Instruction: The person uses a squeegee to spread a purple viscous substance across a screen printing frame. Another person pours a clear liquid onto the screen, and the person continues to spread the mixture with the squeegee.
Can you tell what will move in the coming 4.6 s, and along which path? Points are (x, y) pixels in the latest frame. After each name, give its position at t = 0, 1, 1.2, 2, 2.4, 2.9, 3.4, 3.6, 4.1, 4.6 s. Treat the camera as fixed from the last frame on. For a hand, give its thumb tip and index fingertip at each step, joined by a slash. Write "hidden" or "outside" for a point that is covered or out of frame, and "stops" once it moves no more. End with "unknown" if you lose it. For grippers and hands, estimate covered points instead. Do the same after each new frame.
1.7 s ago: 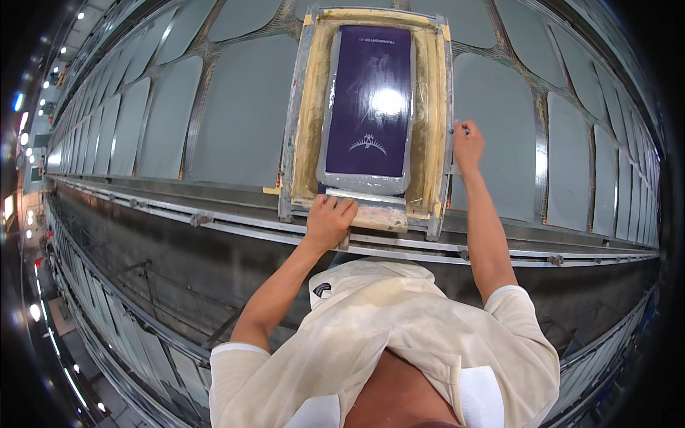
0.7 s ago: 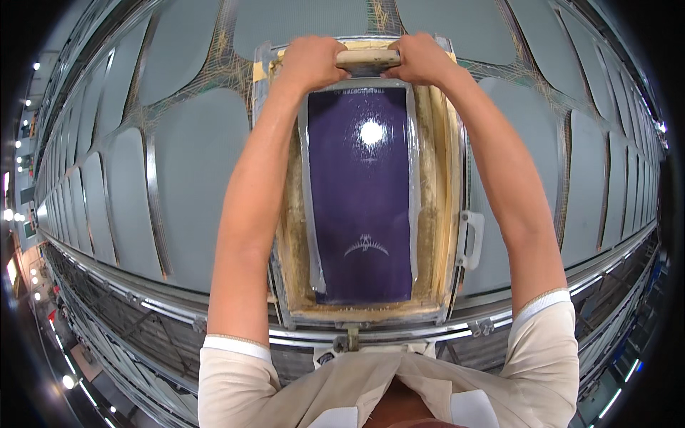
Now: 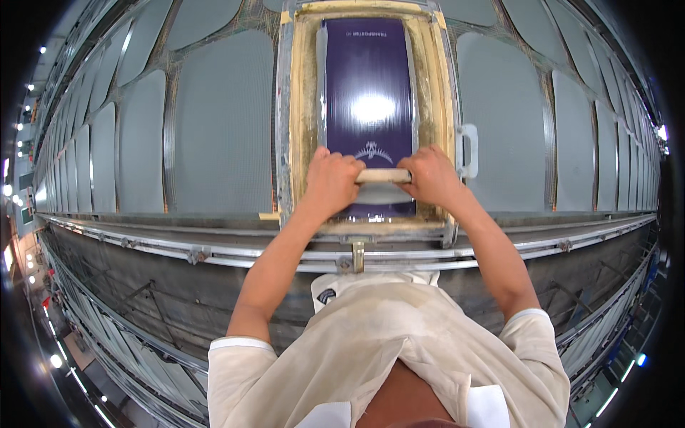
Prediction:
screen printing frame with purple mesh: (368, 112) (368, 112) (368, 112) (323, 105) (232, 120) (243, 129) (230, 124) stops
wooden-handled squeegee: (377, 178) (376, 97) (378, 191) (329, 213) (228, 232) (222, 115) (234, 28) (229, 61) (228, 194) (234, 26)
left hand: (356, 182)/(359, 173) (359, 106)/(358, 94) (356, 197)/(357, 187) (304, 222)/(309, 206) (214, 241)/(215, 226) (206, 125)/(211, 110) (222, 43)/(221, 34) (216, 73)/(217, 63) (215, 199)/(216, 190) (221, 39)/(222, 26)
right hand: (402, 185)/(403, 172) (396, 108)/(403, 95) (398, 200)/(402, 185) (433, 105)/(436, 111) (312, 106)/(321, 111) (310, 114)/(326, 115) (246, 35)/(255, 23) (243, 64)/(251, 51) (247, 195)/(247, 185) (247, 32)/(252, 21)

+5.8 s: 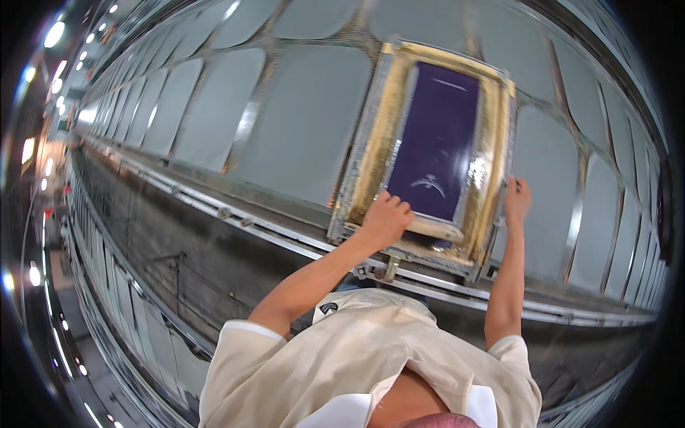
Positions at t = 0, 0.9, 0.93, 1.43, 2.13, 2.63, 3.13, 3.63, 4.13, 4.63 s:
screen printing frame with purple mesh: (433, 148) (325, 117) (326, 119) (318, 118) (318, 118) (318, 118) (318, 118) (318, 118) (339, 122) (259, 100)
wooden-handled squeegee: (422, 225) (288, 199) (289, 195) (338, 60) (310, 138) (322, 90) (341, 43) (297, 176) (296, 180) (218, 157)
left hand: (397, 226)/(405, 216) (274, 198)/(281, 188) (275, 191)/(282, 181) (320, 63)/(324, 55) (294, 137)/(296, 131) (309, 95)/(308, 89) (328, 50)/(329, 42) (281, 171)/(284, 166) (278, 182)/(282, 176) (206, 163)/(208, 154)
right hand: (513, 178)/(514, 182) (398, 131)/(401, 138) (398, 133)/(402, 139) (350, 59)/(365, 47) (326, 146)/(332, 139) (338, 101)/(345, 94) (351, 54)/(360, 47) (308, 183)/(318, 171) (405, 135)/(413, 144) (304, 101)/(311, 109)

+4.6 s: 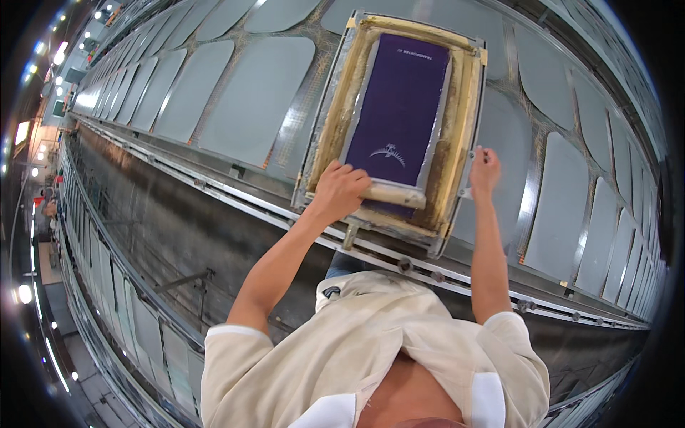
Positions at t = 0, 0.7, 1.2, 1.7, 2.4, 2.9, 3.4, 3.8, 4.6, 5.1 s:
screen printing frame with purple mesh: (398, 120) (374, 131) (372, 125) (372, 125) (372, 125) (372, 125) (372, 125) (372, 125) (374, 113) (269, 92)
wooden-handled squeegee: (383, 193) (365, 142) (402, 46) (373, 142) (403, 51) (392, 87) (316, 162) (365, 158) (335, 181) (217, 174)
left hand: (356, 196)/(366, 186) (342, 140)/(355, 132) (386, 50)/(384, 43) (351, 138)/(356, 133) (385, 55)/(384, 49) (375, 87)/(374, 82) (312, 174)/(317, 156) (339, 170)/(345, 159) (306, 182)/(317, 170) (202, 174)/(208, 165)
right hand: (480, 148)/(479, 156) (448, 154)/(451, 161) (413, 57)/(421, 50) (391, 155)/(395, 146) (415, 65)/(421, 58) (403, 99)/(411, 93) (233, 152)/(256, 135) (127, 13)/outside (464, 134)/(466, 145) (330, 101)/(334, 111)

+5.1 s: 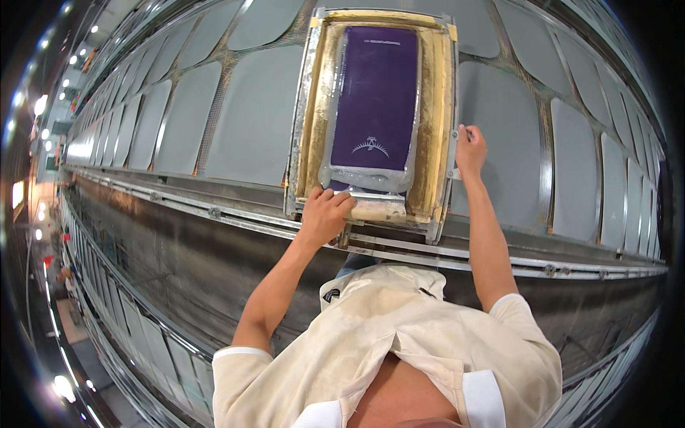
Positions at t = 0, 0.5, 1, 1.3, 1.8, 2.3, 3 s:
screen printing frame with purple mesh: (375, 112) (378, 127) stops
wooden-handled squeegee: (365, 209) (376, 122) (390, 39) (388, 77) (380, 171) (389, 38) (377, 187)
left hand: (340, 212)/(352, 200) (354, 122)/(365, 115) (377, 46)/(372, 38) (372, 83)/(370, 76) (358, 170)/(363, 162) (376, 44)/(373, 37) (354, 181)/(362, 173)
right hand: (461, 126)/(461, 134) (457, 138)/(461, 143) (402, 48)/(406, 40) (403, 89)/(406, 81) (400, 179)/(403, 169) (402, 49)/(404, 41) (394, 192)/(399, 179)

